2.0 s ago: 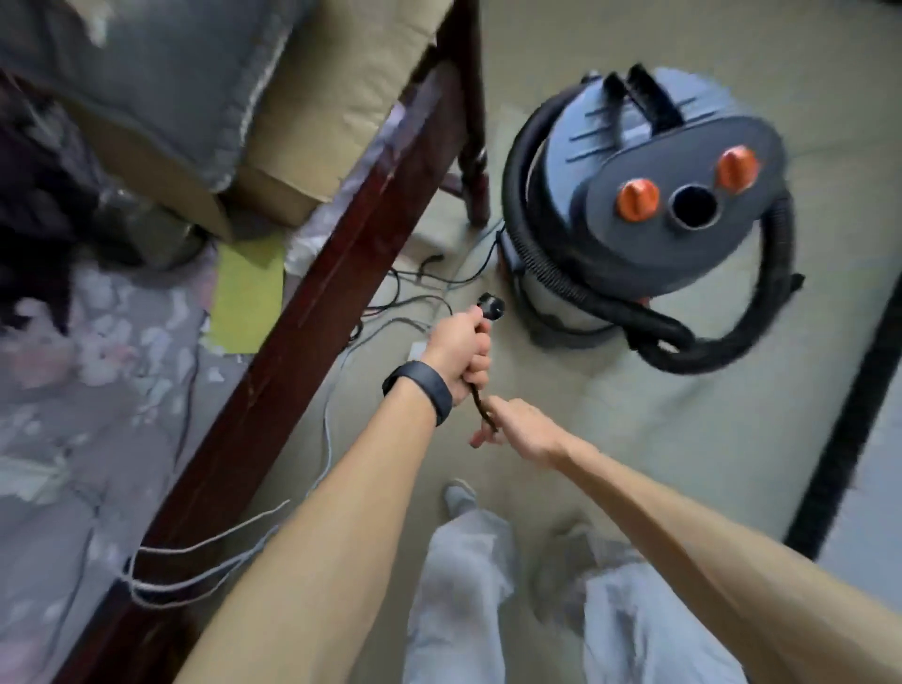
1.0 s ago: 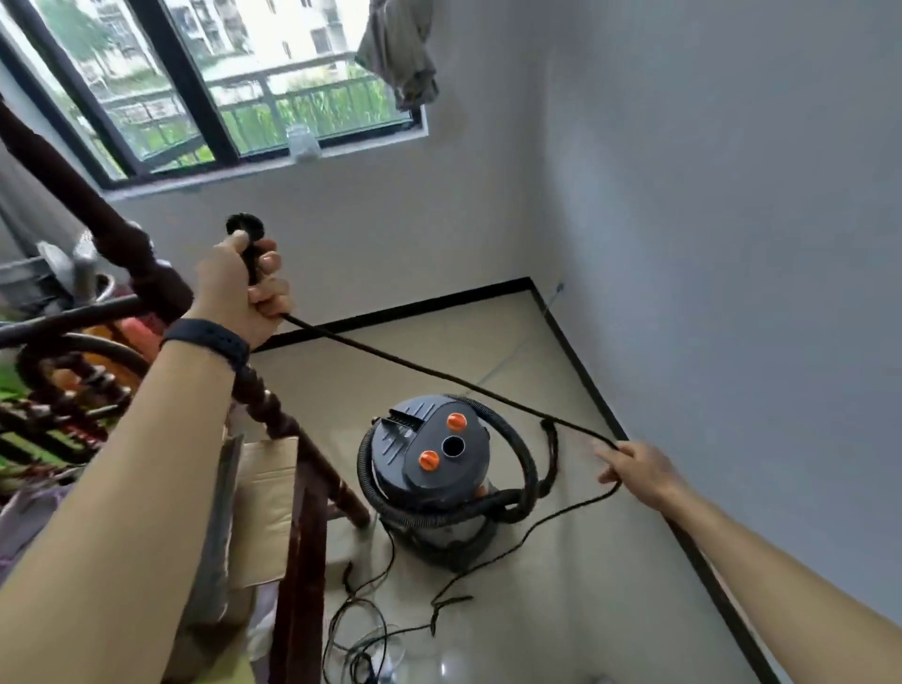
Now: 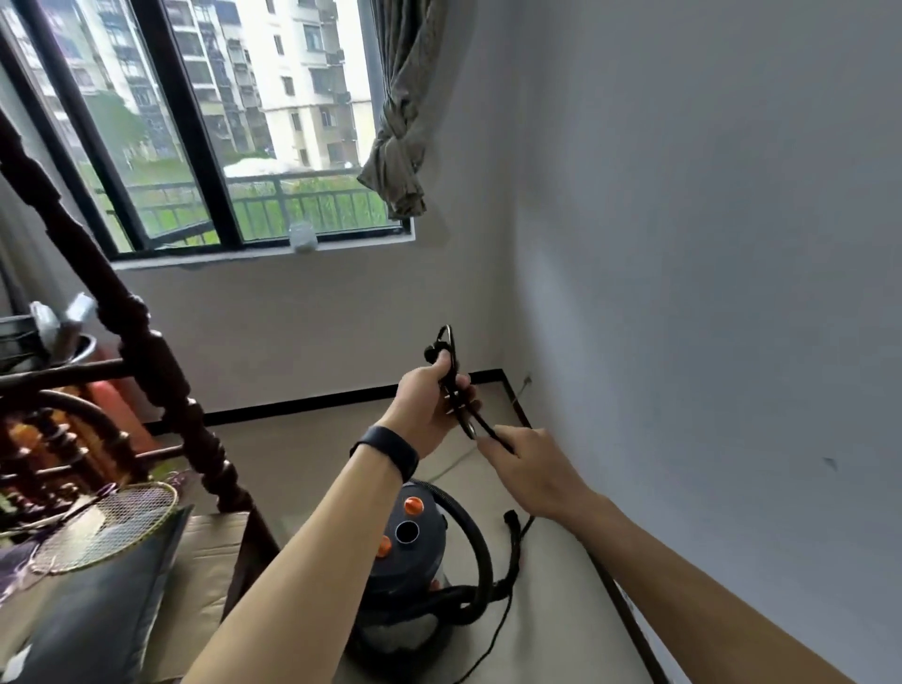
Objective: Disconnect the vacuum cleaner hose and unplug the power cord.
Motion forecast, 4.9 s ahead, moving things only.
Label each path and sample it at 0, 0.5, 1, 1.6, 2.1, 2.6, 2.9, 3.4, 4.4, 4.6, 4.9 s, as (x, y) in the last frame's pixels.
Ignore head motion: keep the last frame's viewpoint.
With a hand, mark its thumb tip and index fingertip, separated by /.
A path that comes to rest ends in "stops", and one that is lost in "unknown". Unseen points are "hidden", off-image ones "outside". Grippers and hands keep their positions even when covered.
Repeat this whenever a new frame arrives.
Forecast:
black power cord with plug: (465, 412) (406, 402) (454, 437) (379, 427) (447, 519) (394, 440) (359, 500) (466, 467) (437, 581) (457, 504) (402, 487)
left hand: (450, 356)/(459, 370) (323, 276)/(336, 290) (423, 408)/(439, 425) (297, 328)/(304, 342) (442, 467)/(455, 479) (342, 365)/(345, 374) (305, 419)/(317, 432) (465, 464)/(474, 471) (414, 504)/(424, 512) (453, 490)/(461, 503) (364, 430)/(363, 440)
right hand: (481, 436)/(504, 467) (520, 515)/(530, 547) (503, 397)/(499, 423) (549, 515)/(553, 539) (487, 464)/(480, 487) (507, 541)/(516, 560) (584, 546)/(576, 565) (473, 491)/(468, 488) (508, 492)/(503, 520) (456, 528)/(468, 560) (505, 549)/(520, 582)

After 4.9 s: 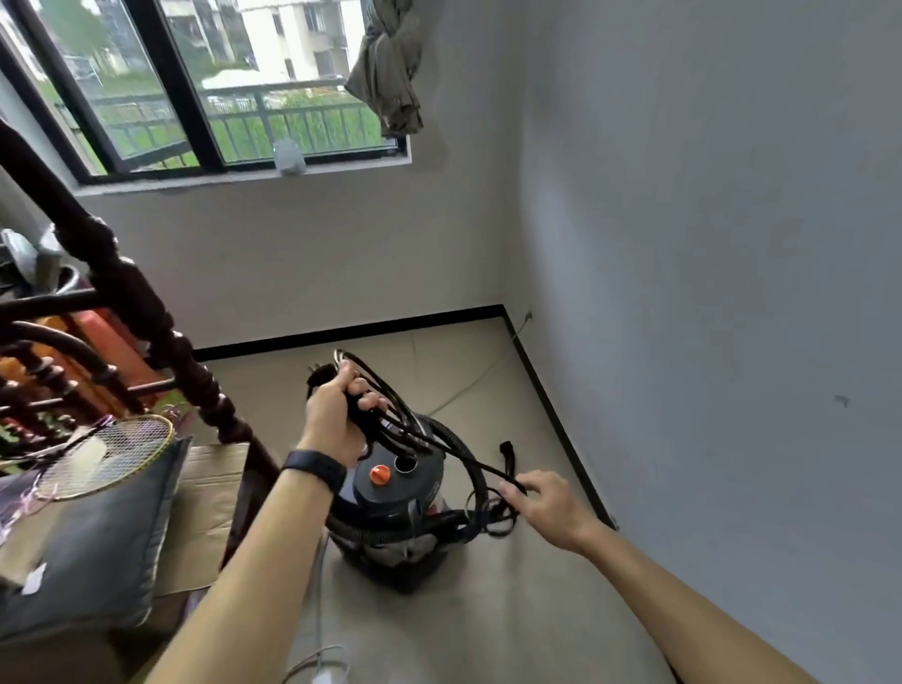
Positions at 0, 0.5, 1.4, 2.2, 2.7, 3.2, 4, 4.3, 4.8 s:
black power cord with plug: (395, 423) (335, 493) (398, 419) (306, 555) (345, 525) (361, 487) (366, 425) (346, 450) (344, 454)
left hand: (354, 365)/(352, 375) (331, 420)/(334, 432) (361, 345)/(369, 361) (287, 488)/(295, 507) (343, 448)/(336, 468) (384, 449)/(384, 452) (358, 414)/(345, 417) (340, 447)/(323, 440) (344, 447)/(313, 449)
right hand: (500, 482)/(515, 513) (557, 463)/(562, 493) (459, 500)/(492, 533) (413, 453)/(413, 475) (376, 466)/(378, 480) (386, 444)/(390, 426) (373, 414)/(379, 415) (349, 448)/(366, 438) (353, 444)/(363, 437)

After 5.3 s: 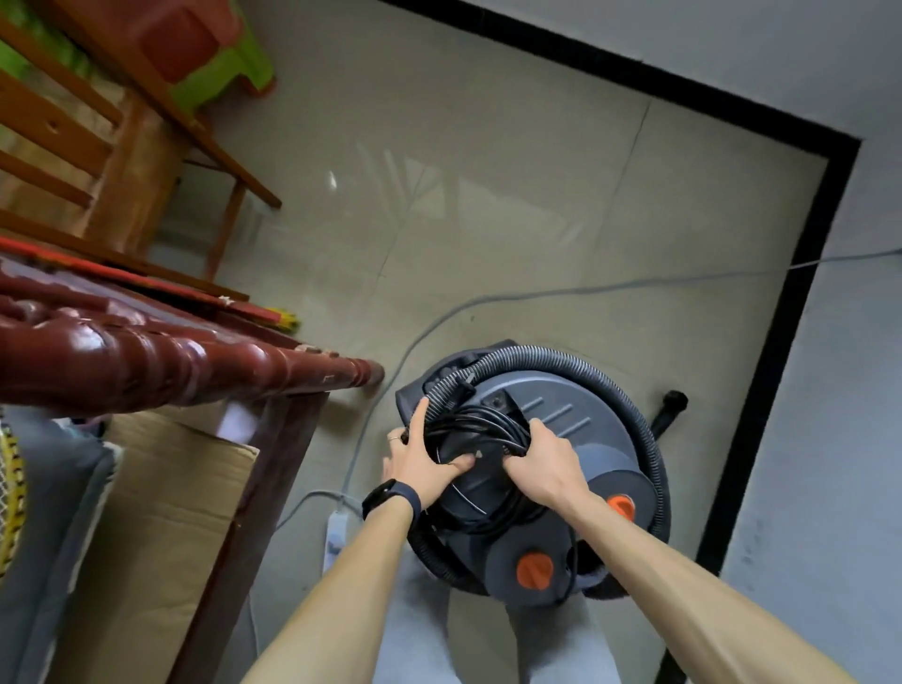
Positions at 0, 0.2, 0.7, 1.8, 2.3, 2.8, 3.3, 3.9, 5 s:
black power cord with plug: (476, 458) (516, 409) (526, 169) outside outside outside outside outside outside
gray canister vacuum with orange knobs: (543, 479) (583, 448) (611, 229) (382, 26) outside outside outside outside outside
black ribbed vacuum hose: (609, 391) (609, 391) (609, 391) (609, 391) (609, 391) (609, 391) (609, 391) (609, 391) outside
left hand: (475, 454)/(425, 395) (519, 402)/(458, 341) (526, 149)/(456, 122) (320, 5)/(267, 5) outside outside outside outside outside
right hand: (511, 457)/(524, 451) (560, 403)/(568, 390) (574, 152)/(581, 143) outside outside outside outside outside outside/(344, 24)

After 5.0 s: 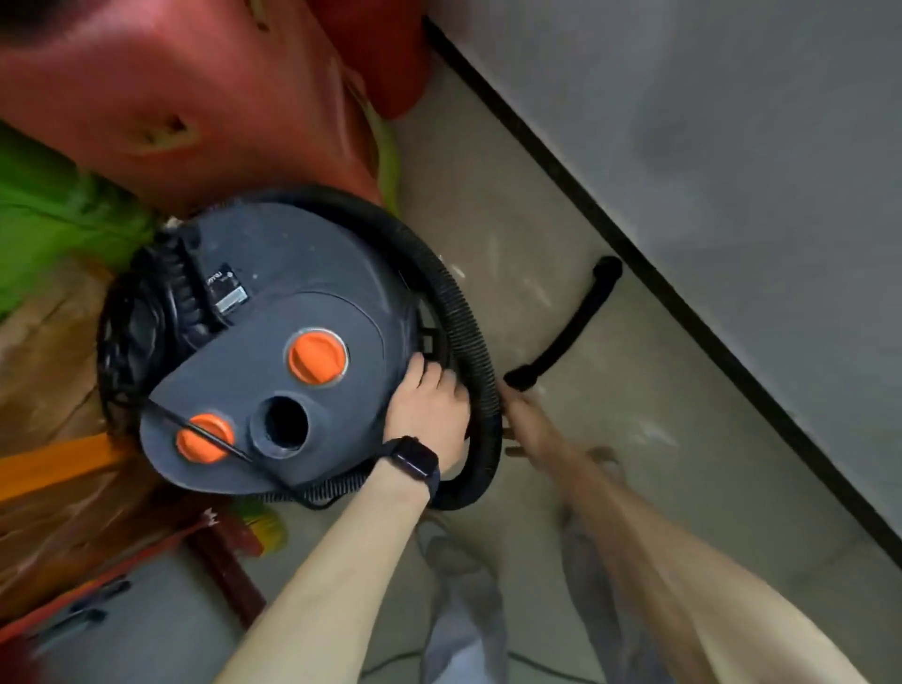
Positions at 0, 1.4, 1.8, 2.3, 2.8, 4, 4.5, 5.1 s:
black ribbed vacuum hose: (472, 360) (409, 603) (404, 611) (391, 623) (423, 554) (427, 604) (421, 603) (427, 590)
left hand: (461, 409)/(455, 389) outside/(374, 625) (378, 680)/(373, 635) (325, 602)/(320, 571) (417, 507)/(422, 488) (446, 538)/(428, 494) (450, 546)/(426, 495) (461, 555)/(444, 513)
right hand: (488, 369)/(478, 394) (380, 602)/(409, 577) (423, 505)/(418, 528) (403, 570)/(443, 558) (401, 543)/(430, 518) (437, 473)/(470, 443) (429, 471)/(449, 431) (434, 471)/(457, 412)

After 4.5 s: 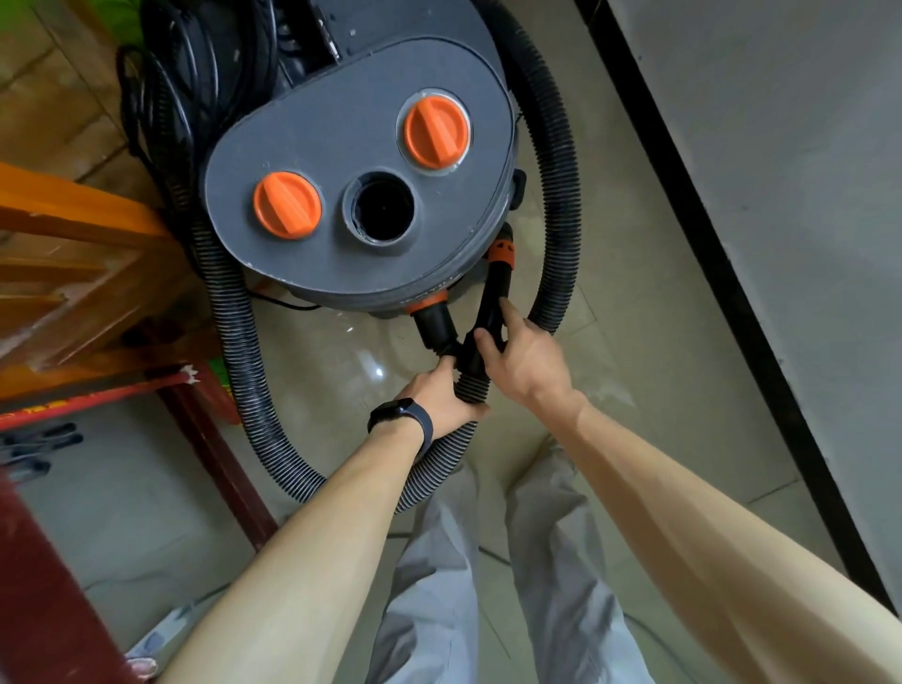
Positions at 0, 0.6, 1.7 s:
black ribbed vacuum hose: (440, 463) (448, 450) (486, 345)
left hand: (488, 406)/(461, 360) (503, 412)/(479, 379) (455, 363)/(456, 326)
right hand: (480, 329)/(501, 296) (484, 330)/(516, 276) (516, 346)/(498, 315)

